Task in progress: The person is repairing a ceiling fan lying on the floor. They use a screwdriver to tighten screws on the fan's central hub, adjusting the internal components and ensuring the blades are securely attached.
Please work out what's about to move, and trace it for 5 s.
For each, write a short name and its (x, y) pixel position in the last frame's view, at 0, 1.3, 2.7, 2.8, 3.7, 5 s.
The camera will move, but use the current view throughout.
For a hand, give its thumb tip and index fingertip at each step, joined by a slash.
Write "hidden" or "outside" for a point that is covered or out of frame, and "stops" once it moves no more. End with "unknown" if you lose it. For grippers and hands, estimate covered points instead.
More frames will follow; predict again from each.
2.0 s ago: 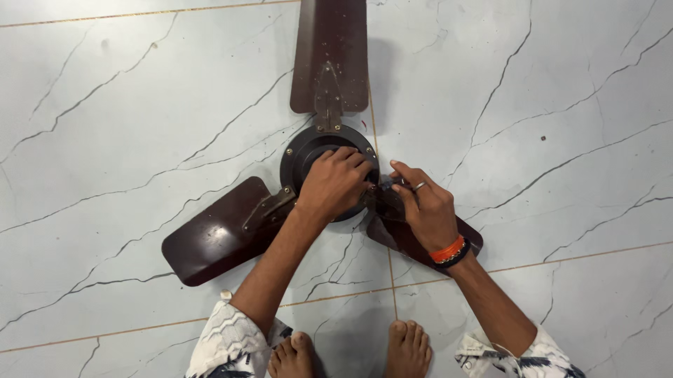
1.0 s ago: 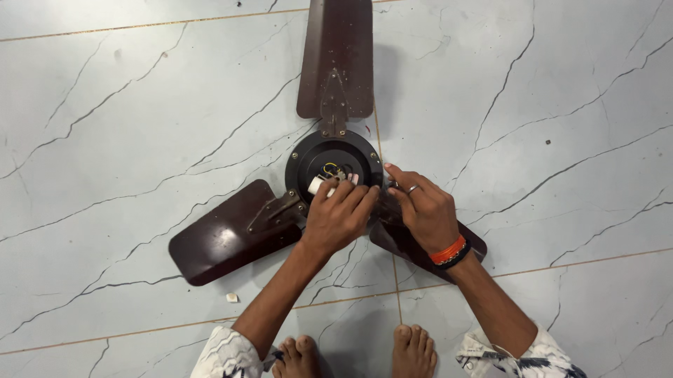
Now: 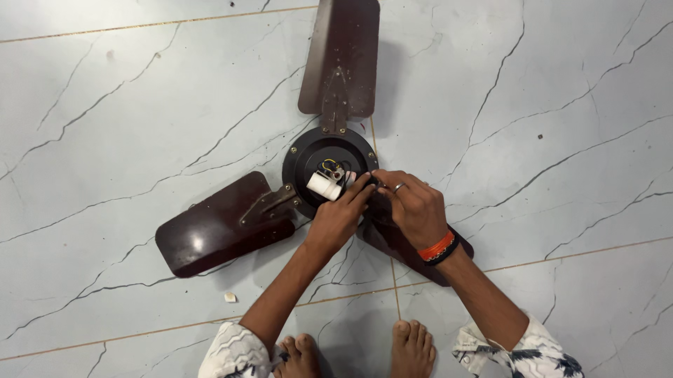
small screwdriver: (377, 183) (395, 185) (385, 186) stops
left hand: (365, 207)/(371, 186) (358, 207)/(366, 193) (366, 210)/(365, 195) (366, 210)/(365, 194) (359, 212)/(366, 184) (347, 200)/(360, 182)
right hand: (385, 186)/(378, 173) (384, 187)/(397, 178) (380, 191)/(387, 181) (385, 193)/(382, 180) (381, 184)/(386, 175) (384, 185)/(388, 179)

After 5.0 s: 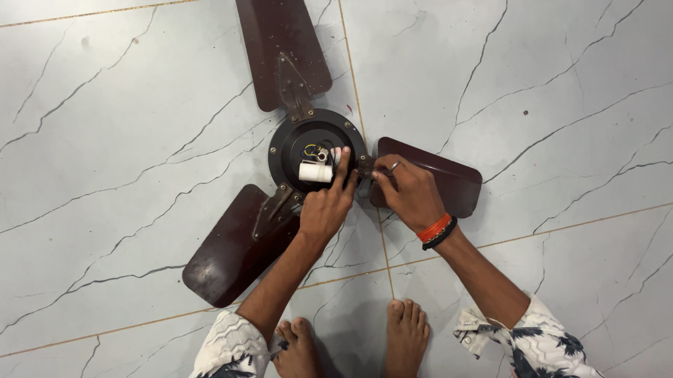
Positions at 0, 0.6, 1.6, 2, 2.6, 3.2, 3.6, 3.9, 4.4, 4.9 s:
left hand: (338, 190)/(352, 171) (341, 190)/(353, 169) (346, 189)/(353, 169) (342, 190)/(354, 168) (342, 190)/(355, 164) (349, 189)/(355, 165) (348, 189)/(354, 170) (349, 190)/(354, 170) (353, 190)/(354, 171) (355, 191)/(355, 170)
right hand: (375, 173)/(379, 166) (369, 173)/(375, 163) (370, 169)/(380, 163) (366, 176)/(372, 170) (380, 177)/(360, 173) (380, 178)/(361, 172) (379, 181)/(369, 174) (378, 182)/(370, 170) stops

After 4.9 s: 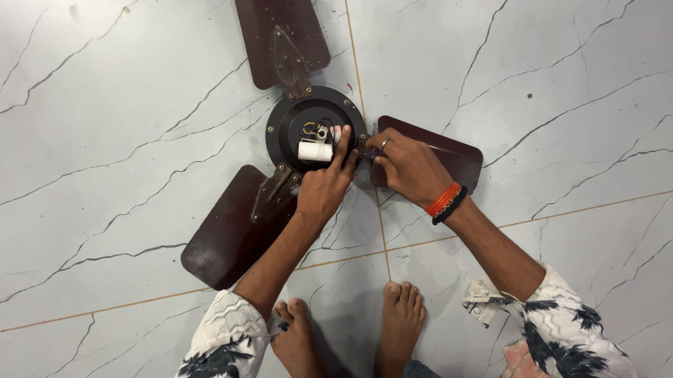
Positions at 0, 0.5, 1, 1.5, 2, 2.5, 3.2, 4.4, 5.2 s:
small screwdriver: (371, 152) (364, 155) (366, 157) (368, 159) (369, 162) (386, 141) (383, 137) (363, 138) (367, 142)
left hand: (352, 173)/(352, 151) (349, 170)/(351, 150) (347, 173)/(352, 150) (349, 176)/(352, 152) (346, 175)/(350, 152) (351, 178)/(353, 153) (354, 178)/(354, 154) (350, 178)/(353, 154) (326, 163)/(331, 151)
right hand: (376, 161)/(370, 147) (368, 162)/(370, 151) (381, 163)/(360, 155) (387, 167)/(365, 165) (382, 164)/(371, 158) (386, 146)/(383, 135) (386, 141)/(383, 132) (378, 144)/(365, 139) (379, 145)/(372, 139)

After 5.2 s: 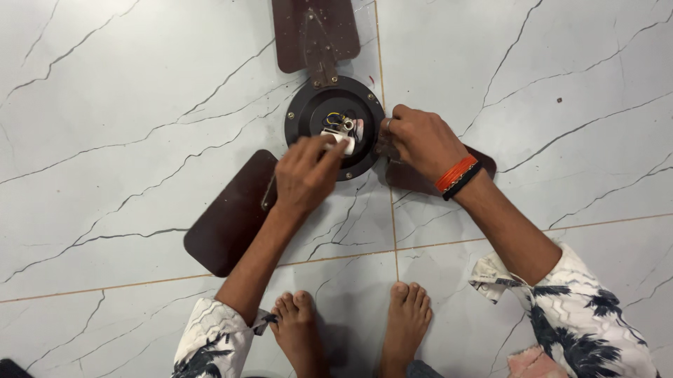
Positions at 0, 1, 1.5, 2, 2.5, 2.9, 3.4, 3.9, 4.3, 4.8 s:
small screwdriver: (382, 132) (394, 154) (390, 155) (385, 155) (381, 155) (382, 155) stops
left hand: (339, 151)/(345, 138) (355, 174)/(321, 124) (354, 173)/(320, 125) (345, 172)/(359, 160) (368, 181)/(373, 171) (359, 173)/(363, 161) (373, 174)/(367, 167) (367, 174)/(372, 154) (371, 171)/(375, 149) (372, 170)/(374, 151)
right hand: (394, 136)/(387, 130) (390, 155)/(388, 152) (389, 158)/(389, 153) (388, 160)/(390, 150) (389, 159)/(383, 151) (387, 157)/(383, 148) (388, 158)/(388, 152) (393, 155)/(381, 146) (389, 153)/(407, 158) (391, 155)/(396, 148)

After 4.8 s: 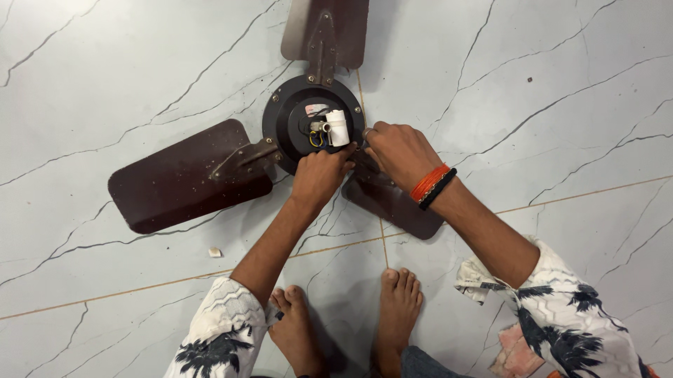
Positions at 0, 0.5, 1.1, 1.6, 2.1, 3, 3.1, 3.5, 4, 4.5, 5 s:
brown three-blade ceiling fan: (312, 125) (313, 126) (313, 125) (310, 127) (310, 128) (308, 128) (308, 127) (309, 127) (309, 127) (311, 141) (315, 142)
small screwdriver: (363, 146) (360, 143) (372, 145) (366, 158) (363, 157) (358, 151) (354, 151) (358, 152) (360, 142) (359, 118) (373, 133)
left hand: (353, 165)/(353, 146) (351, 168)/(355, 145) (348, 172)/(353, 144) (351, 167)/(352, 139) (351, 167)/(353, 139) (352, 163)/(351, 132) (353, 163)/(352, 131) (354, 163)/(352, 132) (346, 168)/(349, 156) (341, 186)/(353, 177) (339, 186)/(353, 165)
right hand: (370, 150)/(374, 142) (375, 151)/(366, 141) (376, 140)/(385, 142) (371, 163)/(373, 155) (368, 164)/(374, 157) (374, 155)/(372, 153) (371, 154)/(369, 150) (364, 157)/(376, 161) (377, 159)/(377, 156) (374, 128)/(371, 125) (377, 137)/(382, 133)

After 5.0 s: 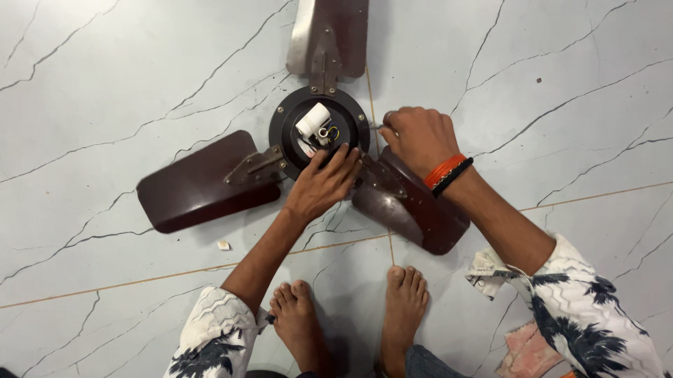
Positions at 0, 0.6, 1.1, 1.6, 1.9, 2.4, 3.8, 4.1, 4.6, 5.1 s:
brown three-blade ceiling fan: (320, 134) (318, 136) (316, 135) (316, 134) (316, 134) (315, 133) (307, 139) stops
small screwdriver: (379, 126) (379, 144) (369, 147) (368, 145) (364, 145) (365, 145) (364, 150) stops
left hand: (344, 179)/(357, 159) (348, 181)/(359, 160) (353, 176)/(361, 151) (352, 177)/(360, 152) (353, 177)/(361, 152) (354, 178)/(360, 150) (350, 178)/(350, 147) stops
right hand: (382, 129)/(387, 126) (382, 154)/(392, 155) (384, 161)/(388, 161) (382, 154)/(388, 154) (381, 152)/(384, 152) (379, 153)/(385, 156) (373, 158)/(383, 156) (372, 161)/(380, 158) (373, 155)/(388, 156) (379, 157)/(385, 158)

